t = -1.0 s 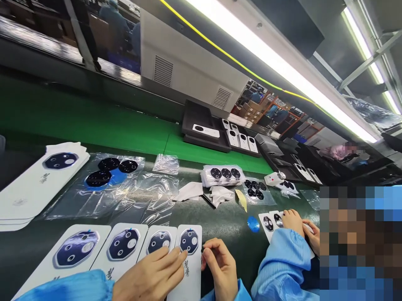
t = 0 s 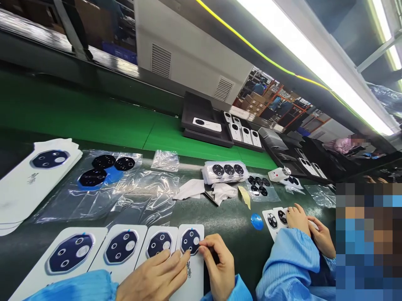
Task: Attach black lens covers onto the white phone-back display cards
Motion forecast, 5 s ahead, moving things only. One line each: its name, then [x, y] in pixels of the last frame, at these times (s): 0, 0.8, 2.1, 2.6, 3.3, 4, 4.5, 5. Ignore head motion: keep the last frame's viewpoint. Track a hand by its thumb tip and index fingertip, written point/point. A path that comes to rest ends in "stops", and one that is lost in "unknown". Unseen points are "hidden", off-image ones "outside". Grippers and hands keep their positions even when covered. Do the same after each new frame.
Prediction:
small thin dark tool: [199, 244] [193, 246] [192, 250] [192, 251] [204, 254] [204, 264] [205, 273] [196, 242]
left hand: [176, 270]/[185, 270] [177, 272]/[186, 271] [177, 279]/[187, 272] [180, 279]/[187, 272] [178, 274]/[187, 274] [178, 297]/outside [173, 263]/[178, 268] [168, 257]/[179, 261]
right hand: [201, 245]/[197, 249] [203, 243]/[194, 248] [206, 242]/[196, 250] [202, 247]/[193, 249] [209, 250]/[199, 254] [260, 231]/[255, 221] [209, 268]/[207, 263] [200, 242]/[196, 244]

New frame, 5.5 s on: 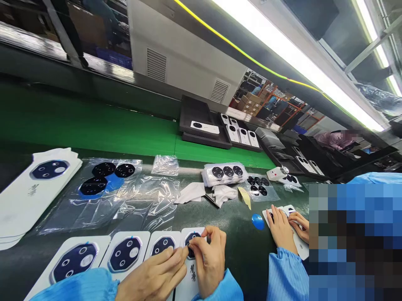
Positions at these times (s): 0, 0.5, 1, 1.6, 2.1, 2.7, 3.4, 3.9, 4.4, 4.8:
small thin dark tool: [189, 244] [189, 244] [189, 245] [189, 246] [192, 277] [175, 298] [176, 266] [168, 263] [162, 261] [159, 260]
left hand: [176, 269]/[184, 263] [177, 271]/[184, 264] [175, 269]/[183, 267] [172, 266]/[184, 269] [163, 266]/[178, 269] [137, 285]/[148, 288] unknown
right hand: [200, 240]/[191, 244] [200, 237]/[191, 243] [201, 237]/[192, 246] [199, 237]/[191, 244] [198, 276]/[190, 277] outside/[169, 290] [169, 268]/[171, 263] unknown

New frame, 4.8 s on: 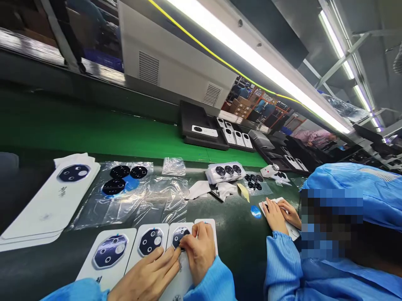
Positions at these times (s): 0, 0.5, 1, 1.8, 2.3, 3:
small thin dark tool: [180, 244] [180, 245] [182, 243] [198, 243] [186, 237] [173, 237]
left hand: [167, 266]/[177, 265] [169, 268]/[177, 264] [171, 269]/[176, 264] [166, 253]/[173, 255] [165, 253]/[173, 255] [160, 251]/[173, 255]
right hand: [188, 235]/[183, 242] [188, 232]/[183, 243] [189, 232]/[184, 244] [199, 242]/[196, 246] [186, 234]/[186, 238] [182, 232]/[179, 235]

